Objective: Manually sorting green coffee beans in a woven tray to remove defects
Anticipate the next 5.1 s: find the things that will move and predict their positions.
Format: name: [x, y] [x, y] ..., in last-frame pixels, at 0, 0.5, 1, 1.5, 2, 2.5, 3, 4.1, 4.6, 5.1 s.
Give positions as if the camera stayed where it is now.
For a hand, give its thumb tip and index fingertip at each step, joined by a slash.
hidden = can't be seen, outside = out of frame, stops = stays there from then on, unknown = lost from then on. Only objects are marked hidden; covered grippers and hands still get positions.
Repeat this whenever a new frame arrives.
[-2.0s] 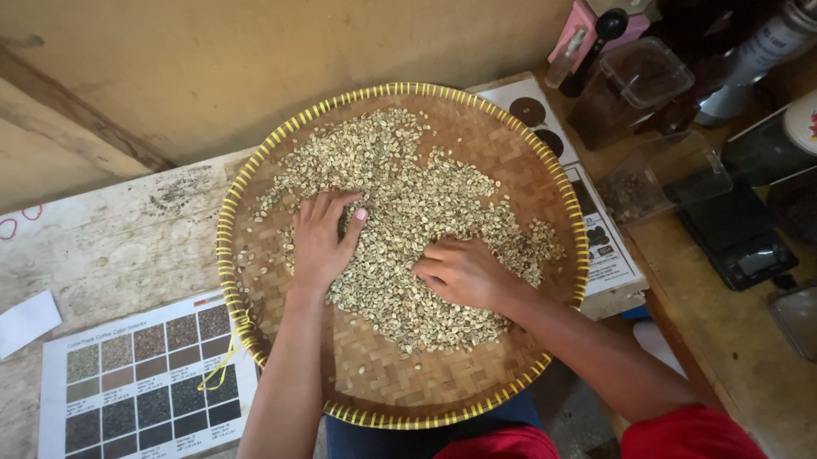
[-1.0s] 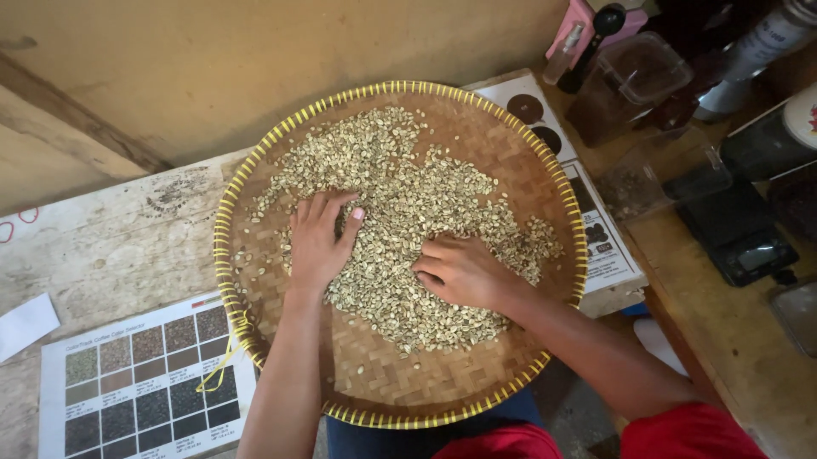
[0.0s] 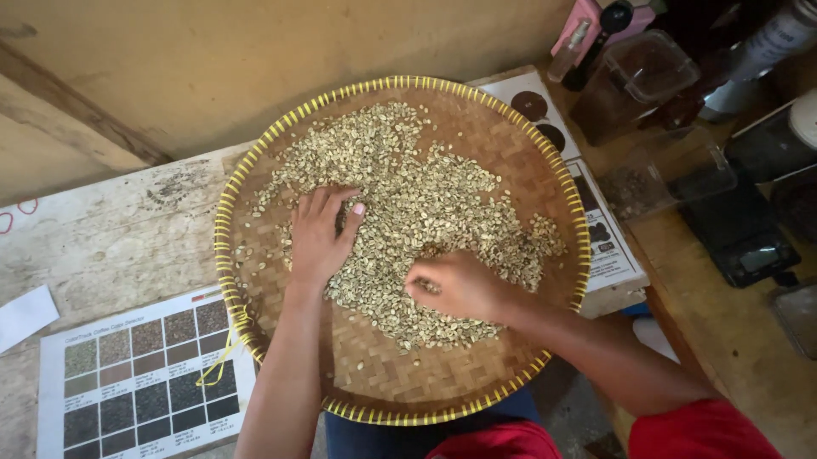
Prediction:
right hand: [414, 286]/[410, 289] [413, 291]/[397, 294] [413, 297]/[414, 299] [416, 297]/[401, 301] [410, 297]/[409, 299] [404, 304]/[408, 301] [405, 283]/[403, 293] [678, 115]/[685, 149] [685, 115]/[681, 143] [437, 377]/[397, 368]

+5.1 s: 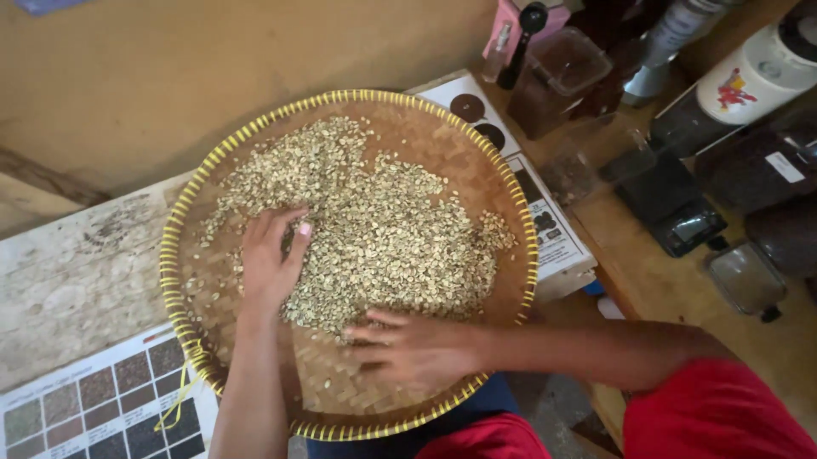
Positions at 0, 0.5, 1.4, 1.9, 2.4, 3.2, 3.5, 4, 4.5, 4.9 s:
left hand: [308, 227]/[306, 210] [280, 223]/[278, 209] [343, 239]/[329, 208] [293, 215]/[293, 204] [294, 215]/[288, 196] [320, 223]/[319, 200] [349, 246]/[350, 218] [233, 224]/[256, 202] [188, 233]/[210, 209] [166, 241]/[190, 211]
right hand: [400, 381]/[359, 379] [331, 273]/[322, 257] [402, 265]/[375, 258] [381, 211]/[378, 181] [394, 246]/[374, 212] [386, 263]/[374, 225] [378, 308]/[340, 245] [356, 381]/[307, 377] [258, 317]/[261, 293] [275, 398]/[272, 376]

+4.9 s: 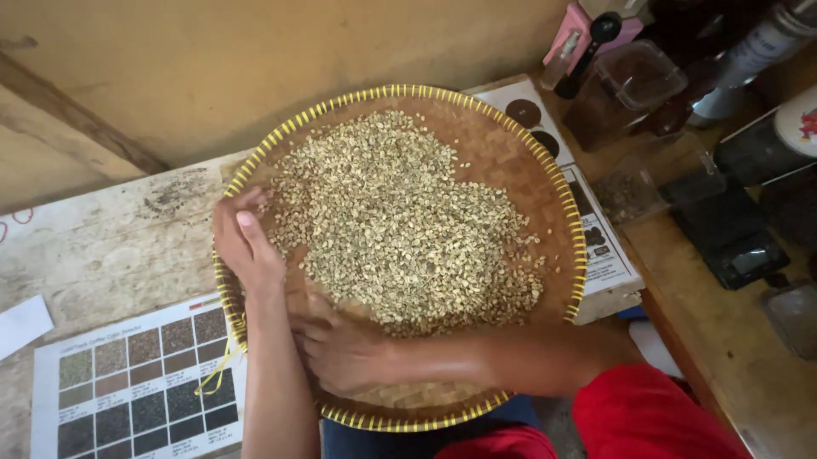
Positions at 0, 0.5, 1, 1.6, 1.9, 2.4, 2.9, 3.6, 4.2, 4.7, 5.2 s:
left hand: [235, 217]/[257, 191] [257, 208]/[275, 189] [303, 202]/[308, 192] [389, 230]/[385, 201] [360, 231]/[363, 209] [339, 224]/[345, 210] [342, 214]/[343, 202] [403, 232]/[410, 217] [339, 200]/[328, 181] [386, 222]/[380, 205] [406, 261]/[406, 240]
right hand: [313, 382]/[310, 360] [292, 282]/[302, 251] [381, 199]/[374, 171] [400, 262]/[389, 241] [425, 218]/[418, 209] [413, 234]/[411, 228] [390, 287]/[377, 272] [422, 180]/[422, 157] [397, 215]/[400, 196] [426, 306]/[415, 292] [444, 282]/[434, 256]

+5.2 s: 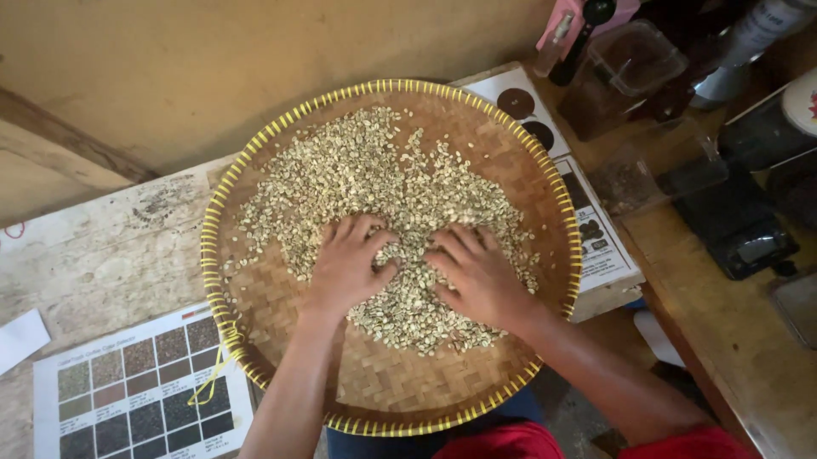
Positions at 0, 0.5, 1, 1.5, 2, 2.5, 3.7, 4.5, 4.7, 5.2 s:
left hand: [397, 263]/[396, 241] [415, 270]/[416, 238] [392, 261]/[392, 238] [355, 227]/[348, 212] [351, 230]/[345, 218] [352, 230]/[344, 218] [337, 213]/[333, 200] stops
right hand: [436, 283]/[425, 256] [447, 259]/[440, 243] [443, 265]/[438, 252] [434, 266]/[429, 258] [397, 243]/[388, 241] [379, 278]/[379, 282] [390, 157]/[385, 156] [387, 147]/[393, 145] [387, 135]/[385, 141] [415, 192]/[407, 194]

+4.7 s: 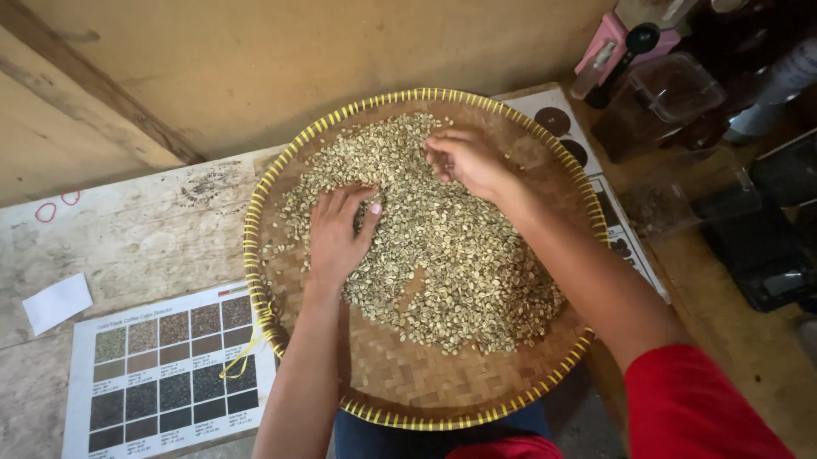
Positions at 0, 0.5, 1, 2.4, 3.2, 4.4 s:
left hand: [379, 207]/[376, 194] [378, 206]/[376, 195] [378, 207]/[377, 197] [361, 196]/[366, 177] [377, 204]/[378, 185] [378, 204]/[378, 185]
right hand: [432, 140]/[429, 145] [454, 195]/[447, 197] [465, 200]/[462, 219] [393, 308]/[389, 284] [408, 141]/[404, 137] [407, 130]/[406, 131]

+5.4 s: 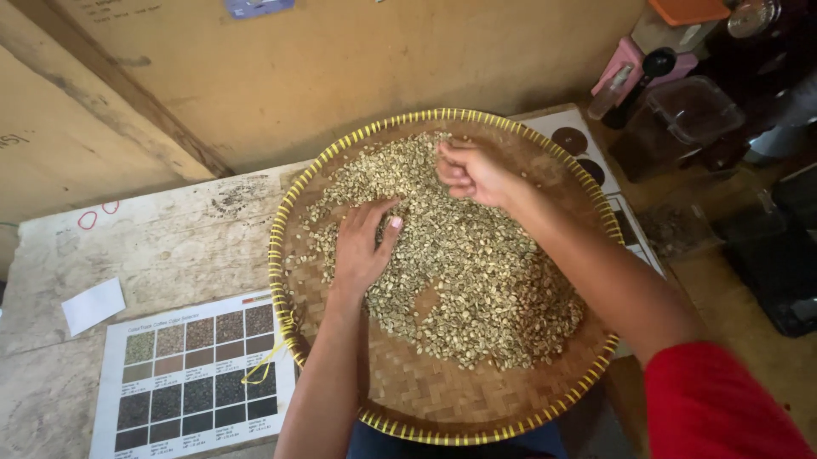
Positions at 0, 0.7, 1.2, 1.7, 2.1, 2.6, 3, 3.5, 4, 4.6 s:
pile of green coffee beans: [443, 251] [443, 251] [443, 251] [446, 247] [439, 246] [443, 241] [444, 238] [450, 235] [446, 237] [445, 241]
left hand: [398, 222]/[399, 203] [401, 223]/[404, 207] [407, 227]/[404, 209] [385, 217]/[390, 204] [363, 216]/[339, 199] [356, 212]/[381, 196] [263, 234]/[294, 210] [286, 225]/[311, 208] [284, 221]/[310, 205] [395, 226]/[393, 209]
right hand: [441, 141]/[441, 152] [604, 196]/[613, 225] [736, 172]/[719, 203] [480, 386]/[461, 366] [422, 324]/[407, 294] [390, 393]/[363, 373] [328, 330]/[325, 311] [365, 250]/[369, 227] [337, 343]/[333, 317] [431, 257]/[422, 246]

